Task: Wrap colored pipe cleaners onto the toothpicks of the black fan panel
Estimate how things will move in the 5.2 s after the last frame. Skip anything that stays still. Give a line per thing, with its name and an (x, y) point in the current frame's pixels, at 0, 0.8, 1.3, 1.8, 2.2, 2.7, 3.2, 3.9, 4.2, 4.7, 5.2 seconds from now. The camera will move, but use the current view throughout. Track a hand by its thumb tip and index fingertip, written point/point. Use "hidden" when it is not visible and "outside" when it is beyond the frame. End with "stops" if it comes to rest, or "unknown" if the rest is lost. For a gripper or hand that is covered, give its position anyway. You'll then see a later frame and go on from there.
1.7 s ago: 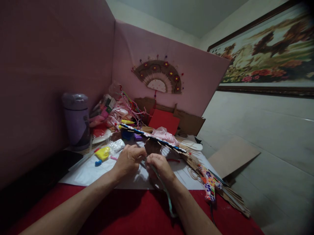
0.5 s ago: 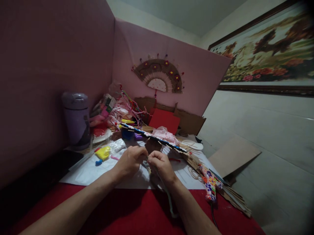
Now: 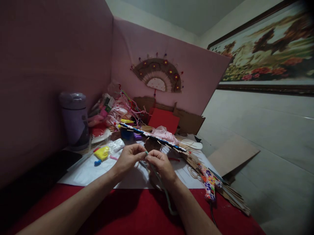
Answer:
left hand: (148, 154)/(146, 155) (147, 157)/(147, 159) (149, 154)/(148, 153) (151, 155)/(152, 150) (150, 155)/(150, 154) (148, 156)/(150, 155) (148, 156)/(150, 157) (147, 156)/(149, 158) (150, 155)/(151, 152) (149, 156)/(151, 155) (150, 154)/(149, 157)
right hand: (147, 157)/(148, 160) (147, 157)/(151, 161) (152, 153)/(152, 155) (151, 155)/(150, 156) (149, 157)/(150, 159) (151, 157)/(151, 159) (150, 159)/(151, 160) (150, 159)/(151, 161) (149, 157)/(151, 159) stops

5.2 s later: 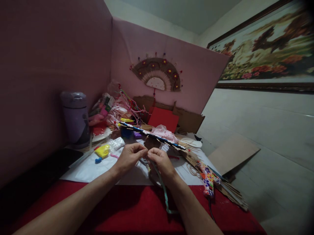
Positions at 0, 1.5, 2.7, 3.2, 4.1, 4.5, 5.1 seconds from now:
long mint-green pipe cleaner: (163, 185) (162, 185) (161, 186) (160, 185) (160, 184) (157, 174) (146, 171)
left hand: (149, 151)/(148, 154) (148, 151)/(146, 154) (148, 152)/(145, 154) (149, 151)/(145, 154) (149, 149)/(146, 153) (144, 146)/(141, 150) (137, 140)/(134, 145)
right hand: (147, 154)/(149, 157) (146, 151)/(148, 157) (146, 152)/(147, 159) (146, 152)/(148, 158) (146, 151)/(148, 157) (150, 148)/(151, 156) (161, 174)/(155, 164)

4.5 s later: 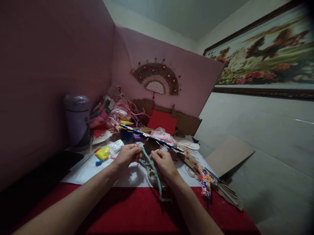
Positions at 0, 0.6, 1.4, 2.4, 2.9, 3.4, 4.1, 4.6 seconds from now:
long mint-green pipe cleaner: (157, 176) (146, 173) (148, 159) (146, 160) (145, 161) (145, 162) (140, 165) (139, 170)
gold-handled scissors: (150, 171) (150, 168) (157, 173) (151, 170) (148, 167) (147, 164) (143, 166) (143, 160)
left hand: (144, 148)/(142, 152) (138, 143)/(135, 147) (129, 141)/(129, 142) (140, 143)/(141, 142) (140, 144)/(141, 142) (137, 145)/(138, 145) (133, 149)/(132, 147) (135, 147)/(135, 148)
right hand: (151, 150)/(151, 158) (161, 176)/(155, 166) (156, 185)/(155, 171) (144, 178)/(151, 167) (140, 173)/(147, 161) (143, 171)/(147, 157) (136, 167)/(142, 164) (137, 164)/(143, 160)

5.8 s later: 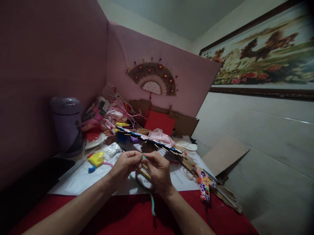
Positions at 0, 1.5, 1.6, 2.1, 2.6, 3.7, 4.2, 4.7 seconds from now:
small mint-green pipe cleaner coil: (144, 158) (145, 161) (145, 161) (144, 167) (144, 165) (145, 163) (144, 162) (146, 159)
left hand: (145, 156)/(142, 162) (147, 157)/(142, 163) (147, 157)/(143, 163) (146, 163)/(141, 166) (146, 161)/(142, 165) (147, 159)/(142, 166) (148, 159)/(142, 165) (147, 156)/(145, 163)
right hand: (143, 160)/(141, 157) (148, 162)/(145, 160) (149, 163)/(145, 162) (145, 166)/(145, 168) (146, 164)/(144, 166) (146, 165)/(144, 166) (145, 163)/(144, 164) (147, 161)/(146, 161)

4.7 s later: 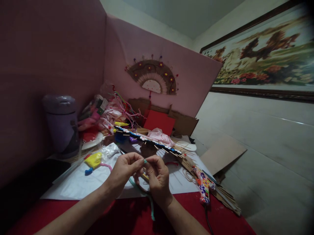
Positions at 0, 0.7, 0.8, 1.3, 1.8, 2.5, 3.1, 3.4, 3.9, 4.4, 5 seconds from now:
small mint-green pipe cleaner coil: (145, 161) (146, 160) (147, 160) (147, 160) (147, 161) (148, 161) (182, 166) (193, 169) (209, 170) (204, 171) (194, 173)
left hand: (147, 159)/(145, 165) (148, 160)/(148, 164) (149, 160)/(149, 164) (148, 162)/(147, 166) (148, 160)/(146, 166) (149, 160)/(147, 165) (186, 164)/(178, 168) (199, 169)/(190, 170) (215, 175)/(203, 170) (210, 170)/(202, 170) (193, 175)/(194, 179)
right hand: (147, 164)/(145, 164) (149, 164)/(148, 164) (150, 163)/(148, 164) (150, 164)/(149, 165) (150, 163)/(146, 162) (151, 164)/(146, 161) (202, 171)/(196, 169) (221, 184)/(217, 176) (212, 175)/(204, 173) (209, 173)/(207, 176) (217, 189)/(211, 177)

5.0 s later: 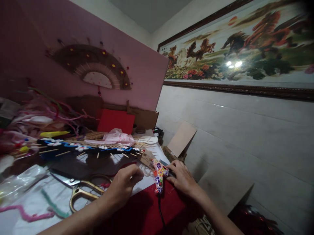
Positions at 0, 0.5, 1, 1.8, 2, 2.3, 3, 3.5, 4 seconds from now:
black fan panel with flowers and toothpicks: (93, 147) (97, 149) (101, 151) (110, 155) (110, 157) (101, 162) (97, 166) (89, 165) (96, 166)
small mint-green pipe cleaner coil: (142, 174) (61, 150) hidden hidden hidden hidden hidden hidden hidden
left hand: (142, 177)/(143, 180) (62, 153)/(62, 151) (40, 159)/(36, 158) (72, 148)/(69, 144) (76, 144)/(73, 140) (73, 142)/(71, 140) (67, 141)/(61, 139) (48, 139)/(43, 139) (62, 153)/(62, 149)
right hand: (169, 177)/(165, 168) (137, 144)/(138, 149) unknown

